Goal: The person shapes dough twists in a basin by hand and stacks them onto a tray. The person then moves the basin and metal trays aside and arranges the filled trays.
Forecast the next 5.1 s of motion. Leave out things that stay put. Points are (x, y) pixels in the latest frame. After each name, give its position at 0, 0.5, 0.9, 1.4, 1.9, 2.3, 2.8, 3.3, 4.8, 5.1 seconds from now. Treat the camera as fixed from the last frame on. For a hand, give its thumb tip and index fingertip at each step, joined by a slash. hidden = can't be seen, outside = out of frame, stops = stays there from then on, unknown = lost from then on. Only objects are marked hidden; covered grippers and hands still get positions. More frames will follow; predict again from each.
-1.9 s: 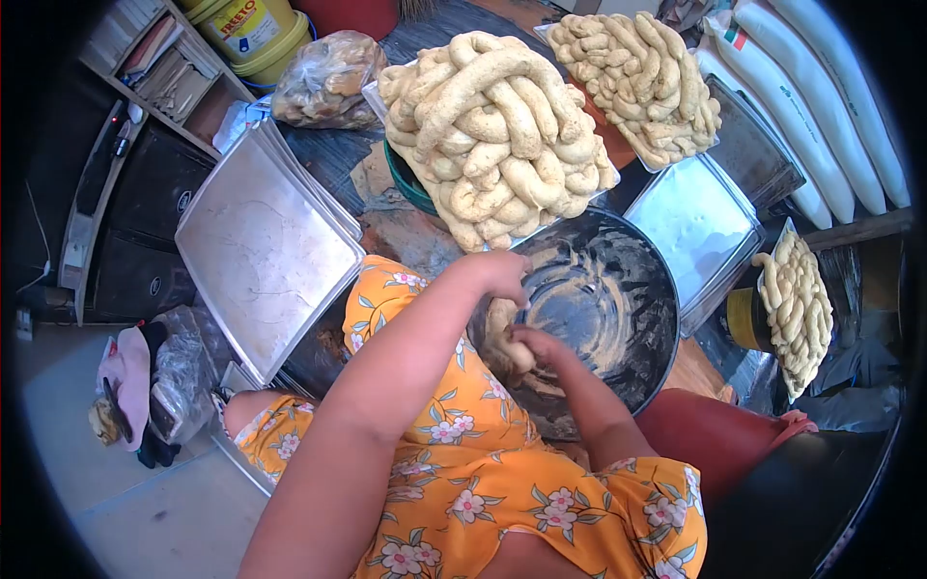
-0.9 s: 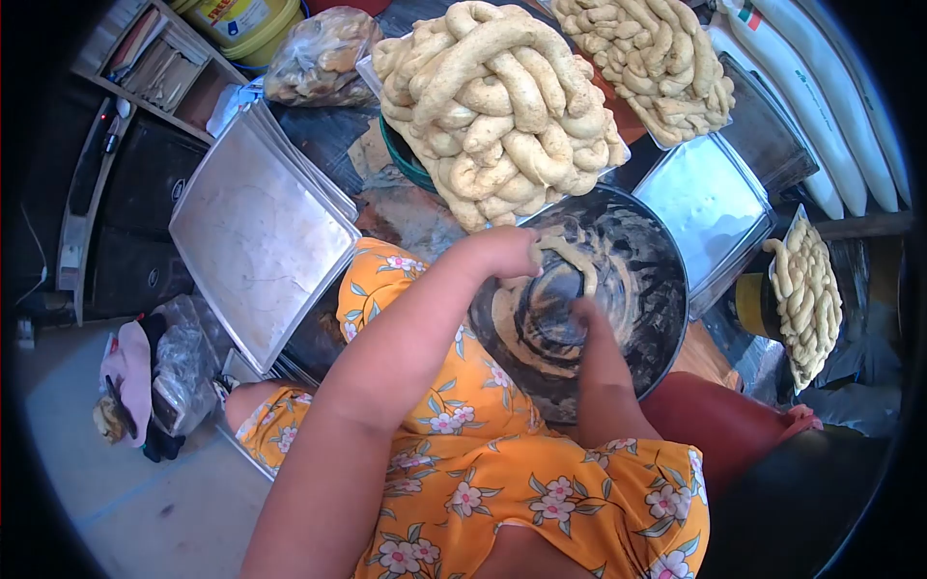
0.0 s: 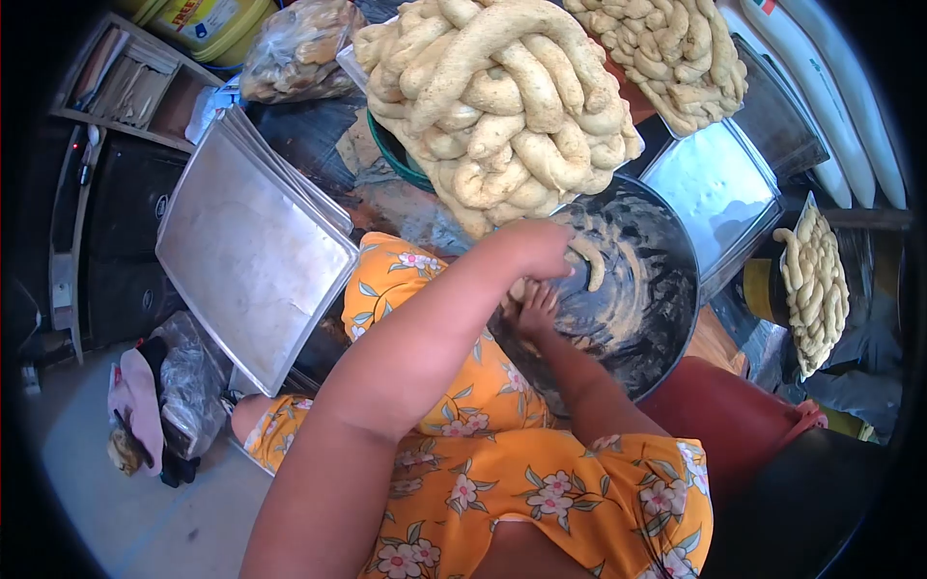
long dough rope: (577, 246) (561, 242) (534, 246) (521, 271) (524, 264) (501, 304) (498, 314) (506, 318) (722, 286) (424, 126)
black plastic basin: (591, 294) (592, 314) (587, 322) (580, 308) (581, 299) (580, 301) (579, 306) (580, 305) (609, 369) (609, 369)
left hand: (567, 274)/(561, 243) (557, 287)/(554, 246) (525, 290)/(513, 253) (521, 287)/(517, 247) (530, 282)/(526, 244) (533, 279)/(529, 242) (531, 280)/(525, 242) (533, 283)/(524, 244) (785, 571)/(802, 545) unknown
right hand: (510, 314)/(533, 285) (494, 319)/(501, 306) (505, 322)/(517, 310) (584, 274)/(599, 273) (570, 225)/(574, 221) (503, 328)/(504, 299) (497, 306)/(497, 299) (511, 304)/(499, 303) (590, 312)/(601, 276) (556, 337)/(551, 318)

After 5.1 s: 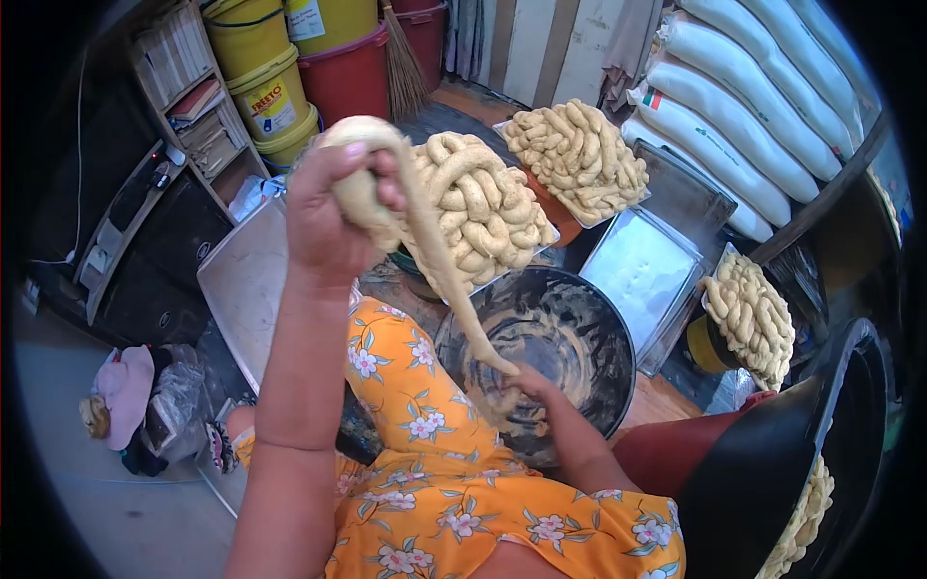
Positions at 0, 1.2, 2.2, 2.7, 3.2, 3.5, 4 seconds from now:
long dough rope: (413, 203) (446, 101) (449, 153) (454, 174) stops
black plastic basin: (539, 362) (539, 362) (539, 362) (539, 362) (507, 364) (442, 374) (488, 385)
left hand: (341, 146)/(373, 135) (426, 99)/(415, 88) (465, 264)/(451, 221) (424, 278)/(412, 247) (430, 315)/(426, 305) (437, 316)/(433, 305) (429, 315)/(425, 305)
right hand: (504, 380)/(499, 366) (423, 108)/(421, 107) (443, 185)/(460, 154) (521, 413)/(526, 396) (603, 412)/(630, 417) (623, 403)/(628, 408) (649, 335)/(651, 335)

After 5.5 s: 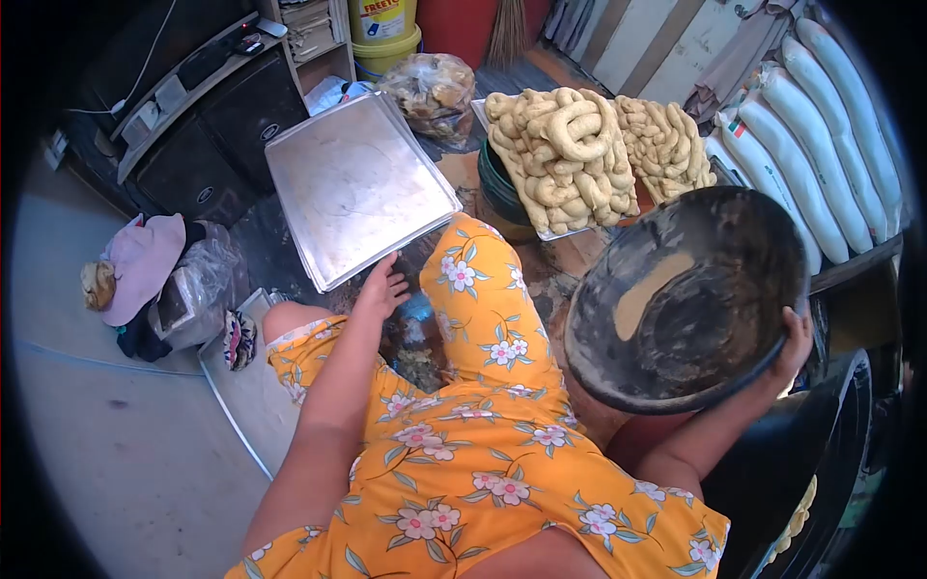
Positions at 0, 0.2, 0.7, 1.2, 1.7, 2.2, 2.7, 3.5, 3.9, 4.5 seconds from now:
black plastic basin: (688, 301) (727, 280) (734, 175) (663, 153) (752, 286) (668, 317) (627, 315) (591, 260) stops
stack of empty metal trays: (361, 188) (361, 189) (352, 191) (353, 188) (353, 188) (353, 188) (347, 185) (358, 186) (360, 187) (297, 214)
left hand: (390, 250)/(394, 262) (359, 244)/(374, 240) (338, 251)/(350, 251) (375, 257)/(391, 267) (402, 267)/(410, 268) (379, 265)/(385, 267) (274, 233)/(277, 231) (290, 215)/(293, 226) (300, 216)/(309, 224) (227, 258)/(239, 254)
right hand: (788, 310)/(792, 289) (843, 314)/(844, 297) (892, 236)/(876, 205) (864, 237)/(852, 213) (870, 377)/(878, 348) (761, 308)/(760, 299) (686, 362)/(685, 363) (409, 156)/(437, 152) (405, 164)/(414, 174) (350, 184)/(362, 196)

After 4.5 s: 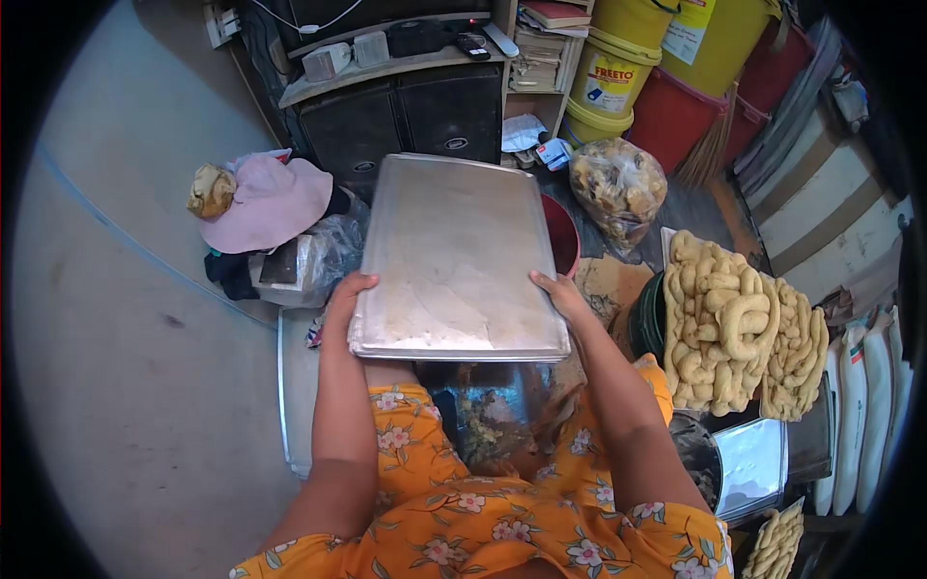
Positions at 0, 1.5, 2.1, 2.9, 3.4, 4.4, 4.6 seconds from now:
stack of empty metal trays: (459, 261) (390, 250) (383, 230) (427, 204) (408, 194) (365, 225) (365, 225)
left hand: (372, 278)/(385, 275) (372, 191)/(348, 183) (368, 168)/(324, 169) (396, 165)/(371, 162) (384, 155)/(374, 150) (427, 201)/(421, 170) (590, 314)/(607, 297)
right hand: (532, 273)/(533, 283) (450, 275)/(439, 281) (452, 265)/(460, 272) (448, 229)/(459, 187) (387, 189)/(406, 161) (547, 295)/(542, 275) (656, 361)/(664, 329)

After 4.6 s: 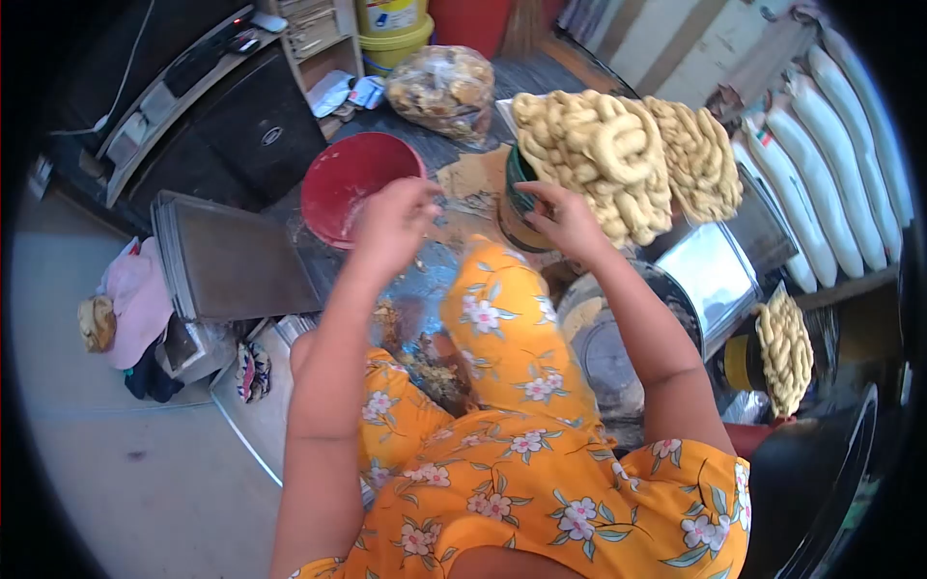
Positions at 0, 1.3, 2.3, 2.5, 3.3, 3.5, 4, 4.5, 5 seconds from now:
black plastic basin: (626, 347) (653, 336) (773, 334) (804, 311) (337, 78) (334, 99) (403, 92) (354, 179) (360, 182)
left hand: (429, 213)/(438, 187) (629, 303)/(625, 289) (590, 295)/(589, 282) (604, 302)/(600, 302) (458, 241)/(471, 231) (455, 227)/(464, 216) (331, 253)/(326, 228) (272, 289)/(245, 290) (389, 291)/(384, 276)
right hand: (534, 221)/(523, 187) (704, 375)/(705, 373) (861, 334)/(861, 337) (899, 306)/(897, 304) (171, 258)/(185, 210) (166, 288)/(174, 242) (472, 28)/(519, 25) (468, 197)/(483, 188) (456, 229)/(457, 209)

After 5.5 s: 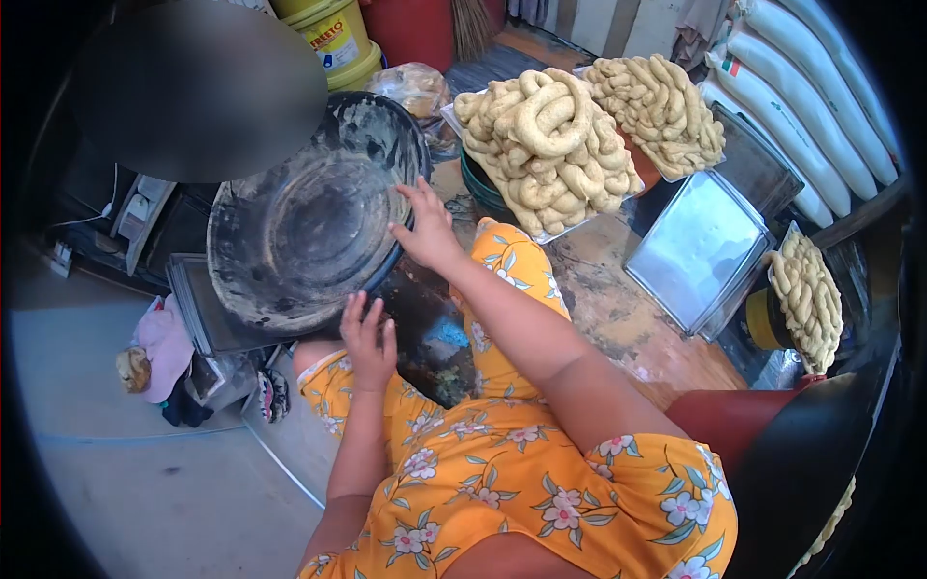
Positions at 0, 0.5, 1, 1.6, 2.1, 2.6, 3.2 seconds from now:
left hand: (387, 321)/(379, 300) (445, 370)/(448, 349) (436, 304)/(445, 278) (484, 73)/(475, 77) (467, 93)/(455, 90) (474, 89)/(466, 92) (504, 80)/(492, 96)
right hand: (390, 229)/(401, 187) (494, 203)/(520, 170) (620, 189)/(616, 192) (608, 171)/(596, 162) (618, 189)/(605, 198) (621, 226)/(599, 247) (627, 201)/(609, 196)

